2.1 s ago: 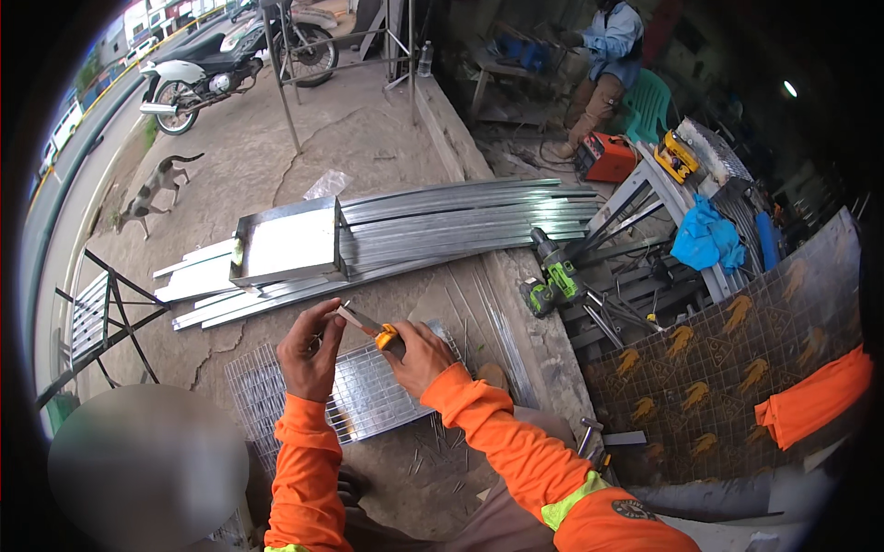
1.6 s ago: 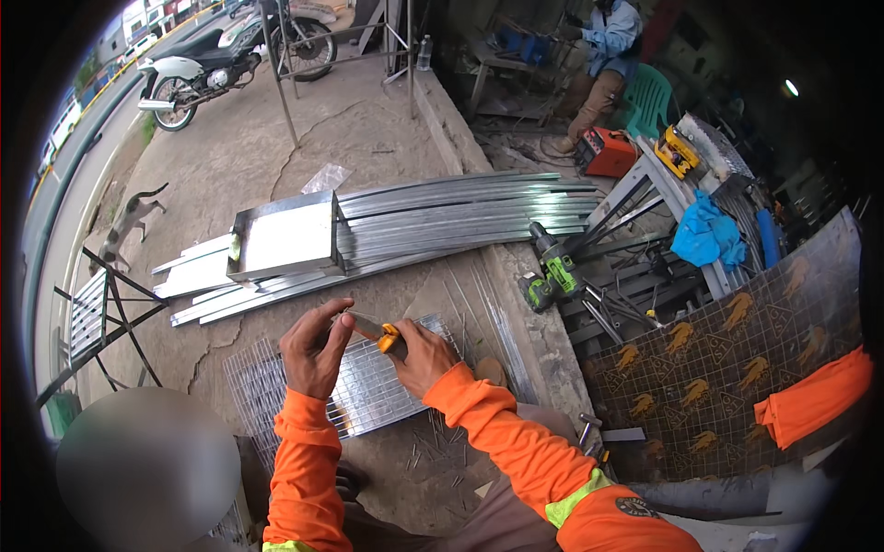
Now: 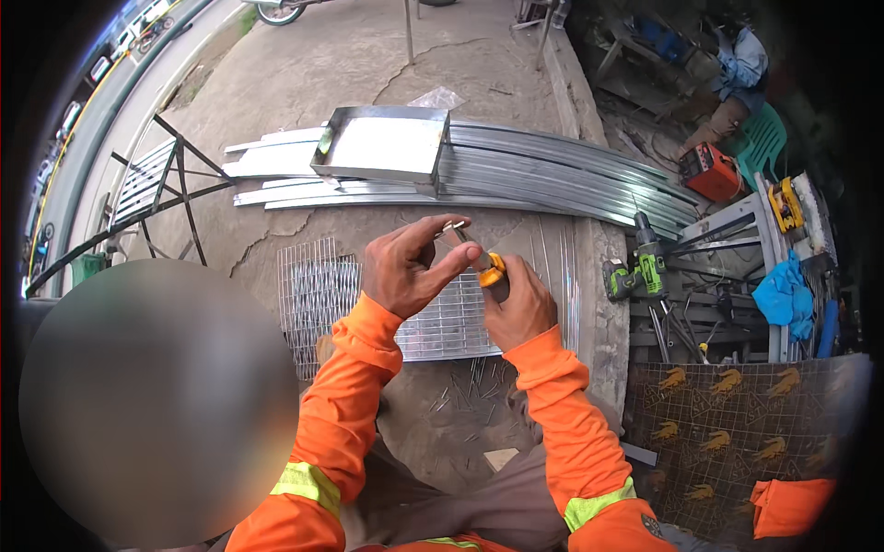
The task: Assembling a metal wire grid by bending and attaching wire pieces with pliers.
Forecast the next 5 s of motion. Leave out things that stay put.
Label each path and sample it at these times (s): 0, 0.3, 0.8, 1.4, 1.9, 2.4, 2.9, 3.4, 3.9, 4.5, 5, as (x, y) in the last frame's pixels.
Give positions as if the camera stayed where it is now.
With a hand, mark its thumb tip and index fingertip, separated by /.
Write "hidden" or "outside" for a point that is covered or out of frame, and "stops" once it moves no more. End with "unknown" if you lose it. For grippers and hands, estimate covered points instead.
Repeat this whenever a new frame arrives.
left hand: (469, 250)/(455, 219) (478, 260)/(458, 214) (464, 246)/(444, 220) (468, 247)/(446, 218) (469, 247)/(443, 218) (442, 234)/(442, 221) (441, 235)/(439, 222) (440, 237)/(438, 224) (458, 240)/(446, 216) (479, 245)/(461, 211) (481, 249)/(460, 212)
right hand: (485, 291)/(495, 264) (486, 288)/(494, 264) (477, 285)/(490, 273) (475, 287)/(486, 272) (475, 287)/(486, 272) (474, 287)/(487, 270) (471, 286)/(484, 270) (473, 277)/(491, 271) (478, 285)/(490, 257) (489, 290)/(500, 251) (488, 289)/(498, 248)

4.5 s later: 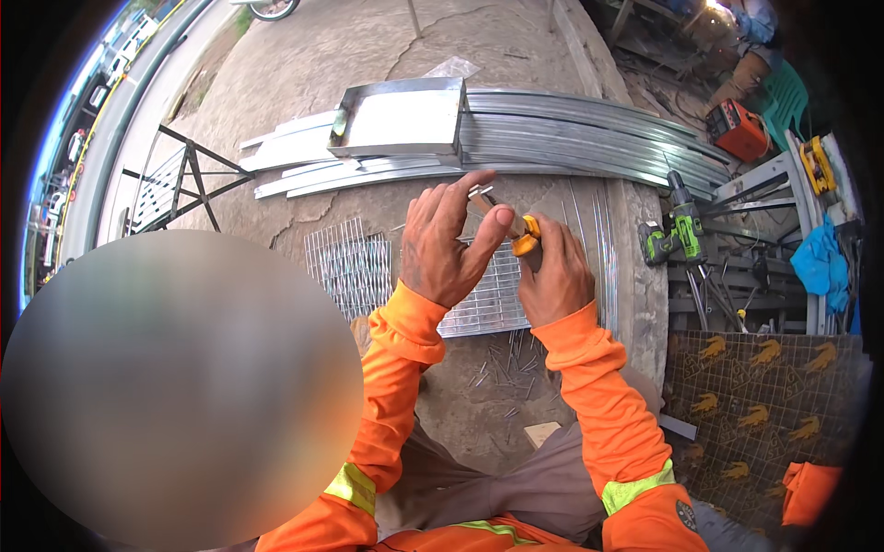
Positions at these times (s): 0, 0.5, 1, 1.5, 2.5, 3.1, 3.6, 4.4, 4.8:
yellow and gray handled pliers: (526, 237) (523, 237) (522, 235) (517, 236) (517, 235) (504, 258) (501, 260) (495, 259) (501, 251)
thin metal wire piece: (477, 193) (480, 194) (477, 191) (474, 190) (471, 190) (459, 220) (463, 222) (457, 216) (465, 197)
left hand: (510, 212)/(488, 176) (513, 216)/(487, 178) (510, 214)/(482, 169) (504, 211)/(479, 172) (500, 209)/(476, 174) (500, 224)/(466, 218) (505, 223)/(454, 228) (494, 221)/(458, 205) (457, 208)/(459, 196)
right hand: (525, 259)/(534, 217) (523, 258)/(531, 214) (521, 259)/(530, 213) (518, 257)/(527, 215) (515, 258)/(526, 221) (496, 269)/(510, 253) (486, 266)/(501, 261) (472, 274)/(483, 270) (486, 281)/(479, 269)

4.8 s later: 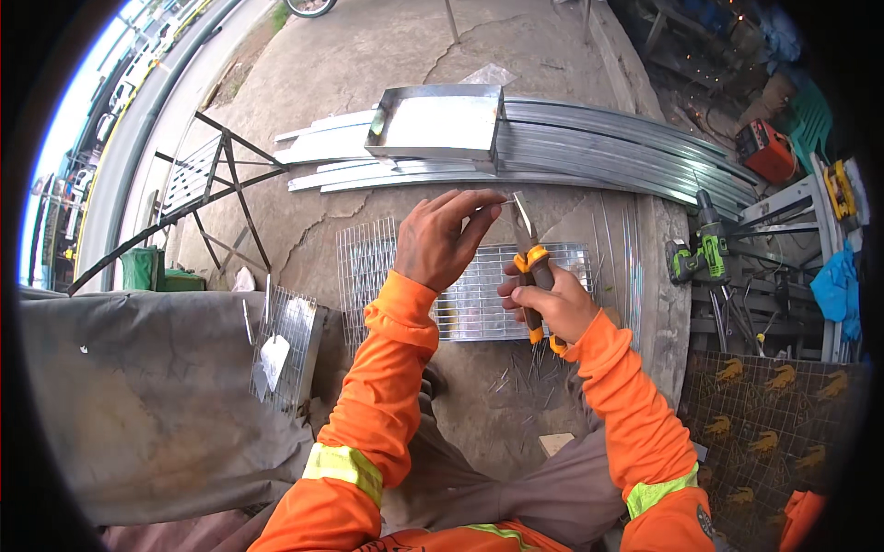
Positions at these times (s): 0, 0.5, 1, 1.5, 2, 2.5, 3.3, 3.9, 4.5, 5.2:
yellow and gray handled pliers: (533, 258) (518, 234) (520, 226) (518, 227) (518, 232) (526, 233) (520, 239) (506, 253) (495, 261) (512, 245)
thin metal wire piece: (503, 203) (477, 189) (476, 180) (471, 181) (475, 186) (485, 185) (471, 186) (455, 201) (443, 203) (476, 183)
left hand: (495, 213)/(497, 201) (473, 204)/(471, 193) (472, 194)/(468, 181) (469, 193)/(469, 178) (472, 196)/(471, 179) (481, 199)/(483, 182) (516, 215)/(478, 179) (506, 201)/(480, 199) (487, 195)/(478, 200) (505, 210)/(485, 183)
right hand: (517, 286)/(511, 275) (525, 281)/(540, 246) (523, 270)/(534, 273) (526, 273)/(528, 272) (521, 273)/(525, 263) (527, 276)/(532, 253) (515, 270)/(524, 263) (506, 293)/(504, 280) (501, 309)/(491, 293) (503, 295)/(491, 290)

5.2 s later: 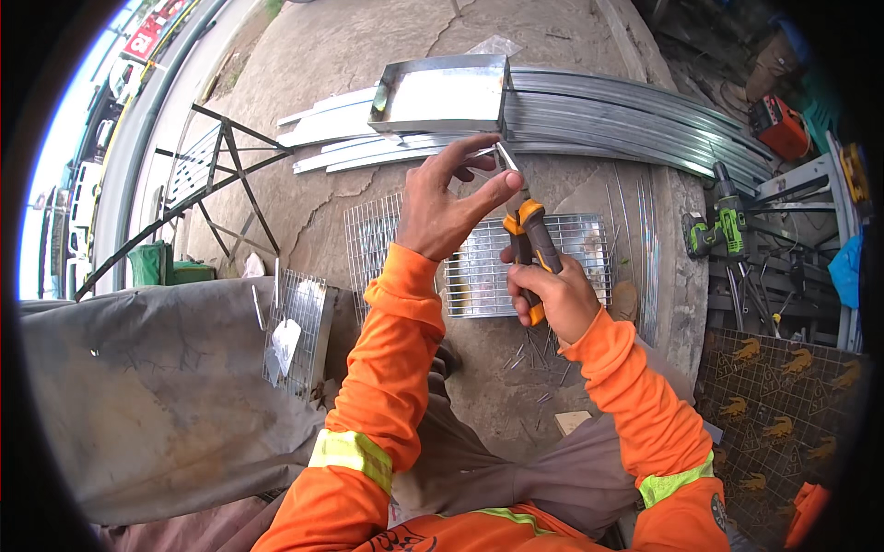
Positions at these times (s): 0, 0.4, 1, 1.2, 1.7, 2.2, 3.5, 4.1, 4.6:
yellow and gray handled pliers: (525, 217) (519, 227) (515, 233) (524, 224) (522, 219) (524, 215) (518, 215) (512, 224) (524, 218)
thin metal wire piece: (483, 152) (476, 163) (474, 163) (485, 156) (466, 133) (480, 144) (476, 149) (458, 160) (468, 150)
left hand: (516, 179)/(493, 151) (529, 188)/(506, 175) (523, 185)/(486, 179) (524, 172)/(494, 162) (456, 149)/(467, 138) (468, 156)/(479, 146) (476, 157)/(477, 149) (489, 173)/(482, 143) (476, 164)/(471, 131)
right hand: (516, 270)/(504, 264) (511, 280)/(503, 271) (509, 291)/(496, 274) (511, 283)/(499, 265) (514, 261)/(501, 251) (511, 259)/(507, 259) (509, 251)/(495, 250) (504, 271)/(502, 258) (515, 265)/(508, 257)

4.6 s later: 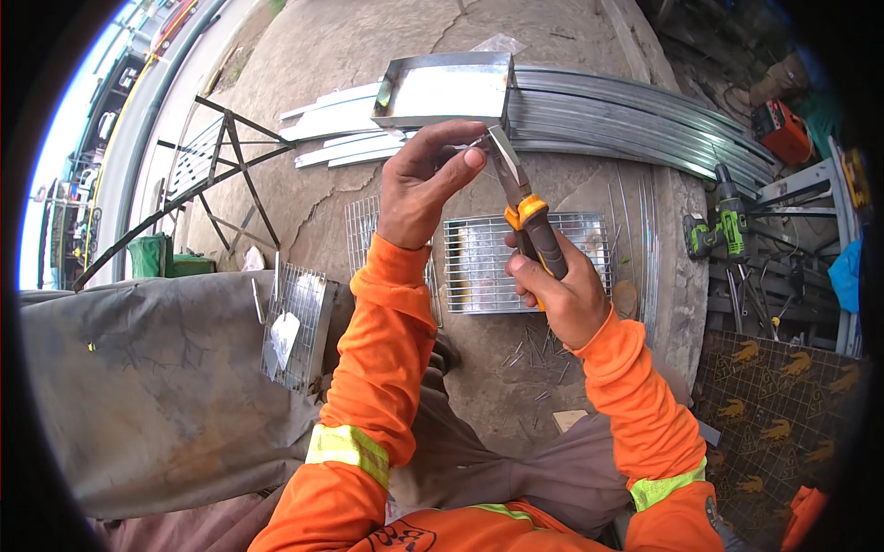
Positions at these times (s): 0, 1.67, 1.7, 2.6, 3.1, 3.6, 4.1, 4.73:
yellow and gray handled pliers: (526, 213) (506, 226) (504, 226) (512, 218) (532, 215) (524, 213) stops
thin metal wire piece: (472, 144) (451, 166) (449, 166) (469, 137) (479, 123) (480, 131) (484, 135) (487, 135)
left hand: (481, 157)/(476, 125) (510, 161)/(485, 172) (507, 160)/(483, 174) (486, 131)/(485, 123) (474, 139)/(482, 135) (474, 142)/(481, 140) (477, 148)/(479, 144) (481, 149)/(486, 147)
right hand: (517, 259)/(510, 252) (505, 267)/(510, 245) (504, 270)/(509, 246) (496, 276)/(487, 260) (523, 257)/(485, 241) (513, 262)/(496, 236) stops

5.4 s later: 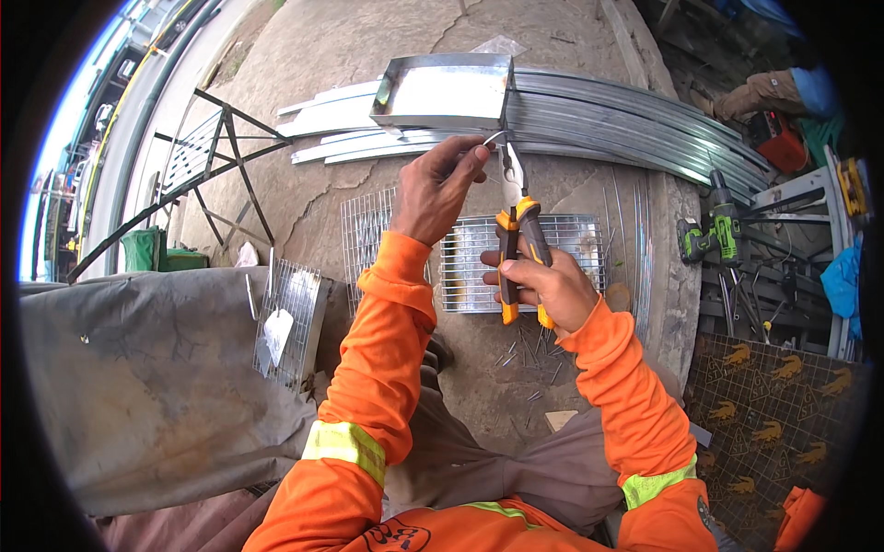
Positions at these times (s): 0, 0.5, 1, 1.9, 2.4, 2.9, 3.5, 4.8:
yellow and gray handled pliers: (519, 217) (530, 211) (533, 216) (519, 237) (517, 248) (523, 225) (537, 213) (532, 222)
thin metal wire piece: (489, 141) (496, 153) (499, 157) (479, 169) (474, 169) (496, 149) (484, 140) (496, 156)
left hand: (486, 151)/(484, 146) (491, 166)/(486, 150) (490, 169)/(486, 154) (523, 176)/(472, 193) (509, 178)/(459, 188) (496, 158)/(488, 147) (475, 147)/(475, 139) (485, 164)/(484, 151)
right hand: (508, 264)/(498, 240) (522, 250)/(521, 250) (524, 247)/(520, 250) (513, 285)/(505, 264) (503, 306)/(496, 271) (507, 280)/(490, 254) (529, 259)/(529, 255) (526, 257)/(524, 250)

